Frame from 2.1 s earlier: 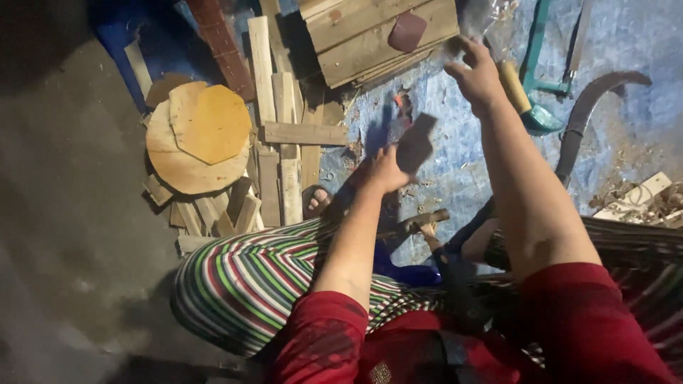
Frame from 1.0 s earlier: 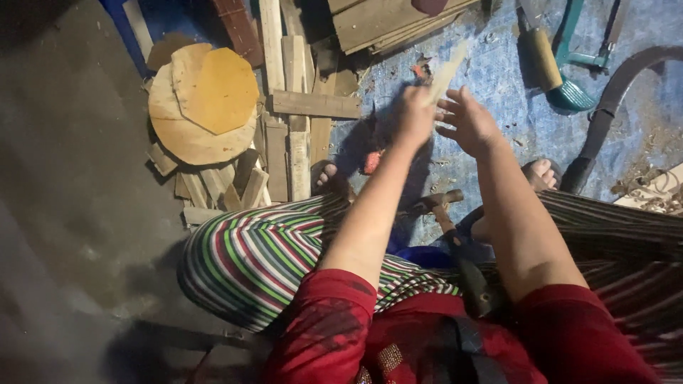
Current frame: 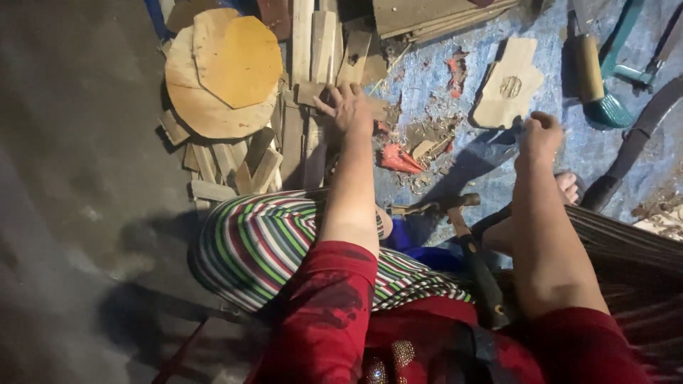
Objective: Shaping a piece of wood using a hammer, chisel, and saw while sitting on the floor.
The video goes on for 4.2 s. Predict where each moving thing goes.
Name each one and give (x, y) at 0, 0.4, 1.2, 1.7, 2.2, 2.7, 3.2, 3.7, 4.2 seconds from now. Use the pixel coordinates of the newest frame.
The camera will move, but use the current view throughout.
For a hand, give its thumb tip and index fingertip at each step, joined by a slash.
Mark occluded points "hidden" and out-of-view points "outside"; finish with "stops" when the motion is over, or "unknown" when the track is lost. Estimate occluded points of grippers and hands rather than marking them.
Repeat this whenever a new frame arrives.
short flat wooden slat: (341, 101) (368, 95) (403, 89) (440, 112) (443, 114) (446, 108) (415, 125) (457, 108) (406, 125)
left hand: (360, 103)/(353, 83) (381, 86)/(380, 84) (399, 78)/(395, 81) (435, 99)/(432, 96) (410, 102)/(405, 101) (412, 137)/(402, 146) (404, 97)/(398, 119) (410, 98)/(417, 122) (398, 94)/(411, 116)
right hand: (533, 121)/(535, 112) (533, 125)/(536, 116) (426, 167)/(418, 153) (482, 134)/(475, 128) (484, 137)/(490, 130) (446, 158)/(474, 118) (413, 172)/(437, 132) (453, 157)/(484, 121) (404, 172)/(423, 136)

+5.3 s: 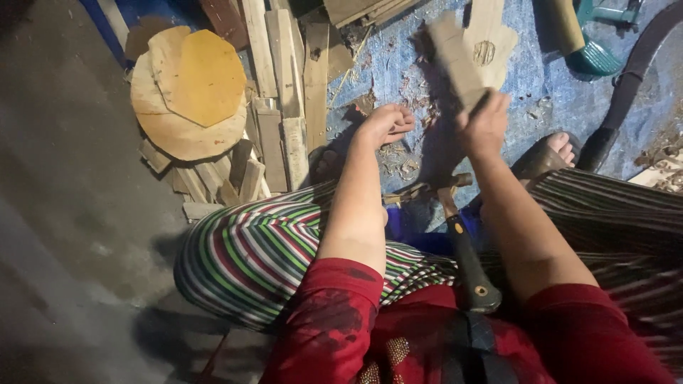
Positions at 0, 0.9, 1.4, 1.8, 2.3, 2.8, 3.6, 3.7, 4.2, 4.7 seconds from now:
guitar-shaped wood cutout: (489, 49) (459, 59) (424, 84) (425, 94) (434, 101) stops
short flat wooden slat: (459, 62) (473, 38) (446, 72) (445, 74) (435, 101) (436, 102) (378, 83) (378, 84) (368, 81) (368, 81)
wooden-handled chisel: (565, 21) (565, 21) (565, 21) (565, 21) (565, 21) (565, 21) (565, 21) (565, 21) (565, 21) (557, 8)
left hand: (401, 123)/(409, 111) (402, 107)/(406, 106) (396, 84)/(390, 97) (419, 101)/(413, 108) (417, 101)/(411, 104) (420, 111)/(411, 119) (379, 102)/(370, 96) (380, 98)/(368, 88) (423, 132)/(416, 89) (435, 122)/(430, 106)
right hand: (462, 113)/(485, 89) (446, 90)/(501, 48) (420, 131)/(460, 81) (440, 113)/(466, 80) (451, 115)/(467, 94) (436, 141)/(456, 134) (453, 127)/(458, 113) (460, 126)/(465, 112) (539, 70)/(541, 46) (556, 55)/(567, 34)

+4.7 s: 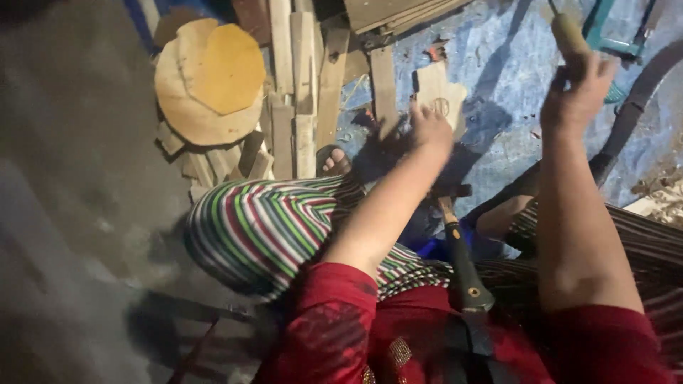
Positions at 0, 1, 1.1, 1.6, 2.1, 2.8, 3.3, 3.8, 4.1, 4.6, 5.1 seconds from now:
wooden-handled chisel: (565, 29) (458, 108) (455, 104) (450, 105) (451, 101) (448, 80) (440, 70) (445, 70) (450, 64) stops
black-handled claw hammer: (456, 243) (456, 243) (456, 243) (456, 243) (456, 243) (456, 243) (462, 245) (463, 244) (497, 259) (564, 221) (512, 158)
left hand: (440, 133)/(437, 118) (432, 147)/(430, 146) (410, 123)/(413, 117) (419, 112)/(421, 98) (448, 100)/(451, 90) (456, 93)/(451, 65) (444, 80)/(441, 69) (446, 83)/(446, 69) (451, 79)/(452, 60) (453, 79)/(457, 53) (450, 80)/(456, 59)
right hand: (560, 77)/(571, 59) (494, 79)/(502, 72) (479, 86)/(492, 78) (451, 94)/(469, 84) (456, 89)/(476, 77) (446, 178)/(467, 158) (441, 219)/(447, 216) (452, 213)/(453, 208) (463, 213)/(463, 210) (549, 147)/(547, 116) (491, 94)/(492, 95)

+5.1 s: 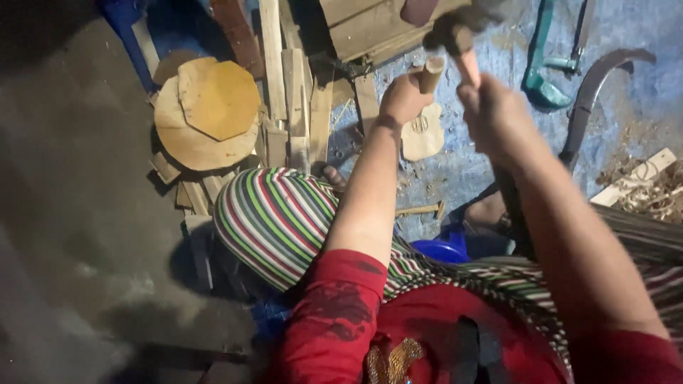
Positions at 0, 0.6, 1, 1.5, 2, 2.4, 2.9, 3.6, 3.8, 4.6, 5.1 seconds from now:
guitar-shaped wood cutout: (422, 127) (422, 127) (422, 127) (422, 127) (422, 127) (422, 127) (422, 127) (422, 127) (422, 127) (422, 127) (449, 118)
wooden-handled chisel: (429, 80) (427, 77) (427, 84) (410, 91) (419, 93) (432, 93) (440, 95) (443, 91) (442, 91) (432, 91) (426, 89)
black-handled claw hammer: (491, 123) (490, 115) (468, 128) (546, 170) (562, 172) (558, 169) (612, 130) (663, 114) (514, 144) (452, 202) (513, 181)
left hand: (426, 100)/(429, 85) (426, 101)/(425, 83) (428, 102)/(425, 87) (418, 96)/(405, 92) (426, 106)/(419, 96) (435, 110)/(432, 86) (437, 114)/(444, 80) (437, 110)/(443, 82) (436, 108)/(443, 86) (433, 107)/(432, 97) (433, 102)/(424, 93)
right hand: (464, 95)/(465, 99) (474, 83)/(470, 90) (460, 99)/(463, 99) (535, 147)/(521, 146) (540, 150)/(526, 150) (533, 148)/(520, 150) (580, 121)/(547, 118) (611, 111)/(574, 88) (495, 107)/(475, 118) (423, 182)/(429, 196) (498, 153)/(498, 163)

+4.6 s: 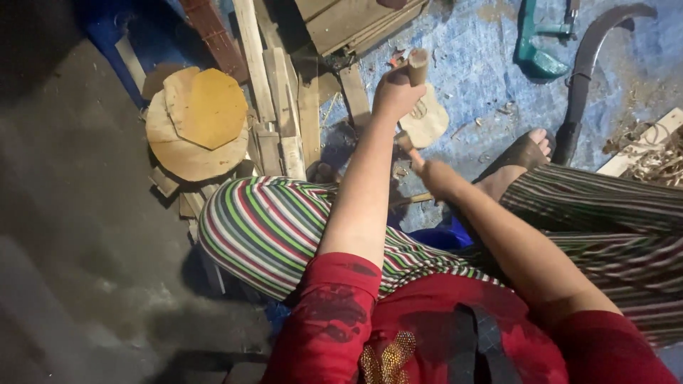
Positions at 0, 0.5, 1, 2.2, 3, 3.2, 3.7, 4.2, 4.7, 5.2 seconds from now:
guitar-shaped wood cutout: (424, 114) (437, 99) (445, 100) stops
wooden-handled chisel: (417, 71) (412, 69) (413, 73) (417, 74) (422, 76) (422, 75) (427, 78) (435, 77) (437, 73) (431, 73)
black-handled claw hammer: (444, 190) (506, 163) (495, 166) (490, 166) (489, 166) (489, 166) (503, 157) (489, 148) (490, 140) (484, 143)
left hand: (420, 88)/(418, 77) (420, 82)/(410, 73) (423, 85)/(413, 80) (426, 87)/(418, 76) (428, 87)/(422, 67) (429, 88)/(422, 66) (435, 89)/(428, 65) (439, 87)/(436, 66) (442, 89)/(438, 68) (441, 86)/(433, 71)
right hand: (417, 168)/(425, 181) (493, 129)/(494, 139) (477, 131)/(475, 141) (470, 134)/(472, 148) (468, 135)/(471, 149) (467, 135)/(471, 149) (489, 113)/(478, 119) (472, 103)/(459, 124) (482, 98)/(468, 119) (471, 105)/(453, 127)

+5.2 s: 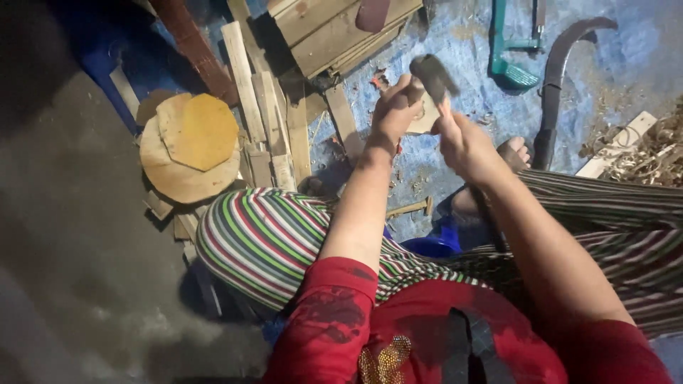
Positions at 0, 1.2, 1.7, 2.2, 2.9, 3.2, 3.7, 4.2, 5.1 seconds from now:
wooden-handled chisel: (413, 93) (409, 85) (414, 86) (416, 87) (417, 89) (416, 81) (415, 110) (386, 113) (405, 100)
black-handled claw hammer: (462, 153) (533, 184) (518, 183) (465, 161) (484, 169) (472, 199) (468, 191) (461, 191) (459, 192)
left hand: (423, 104)/(415, 91) (416, 93)/(410, 74) (423, 100)/(413, 73) (428, 102)/(424, 77) (426, 85)/(419, 72) (423, 93)/(416, 77) (429, 111)/(412, 110) (396, 112)/(385, 112) (415, 106)/(405, 99)
right hand: (446, 119)/(433, 139) (531, 158)/(507, 164) (505, 162)/(498, 172) (455, 120)/(441, 135) (481, 120)/(454, 143) (450, 154)/(443, 169) (446, 156)/(445, 162) (441, 163)/(440, 167) (440, 164)/(439, 167)

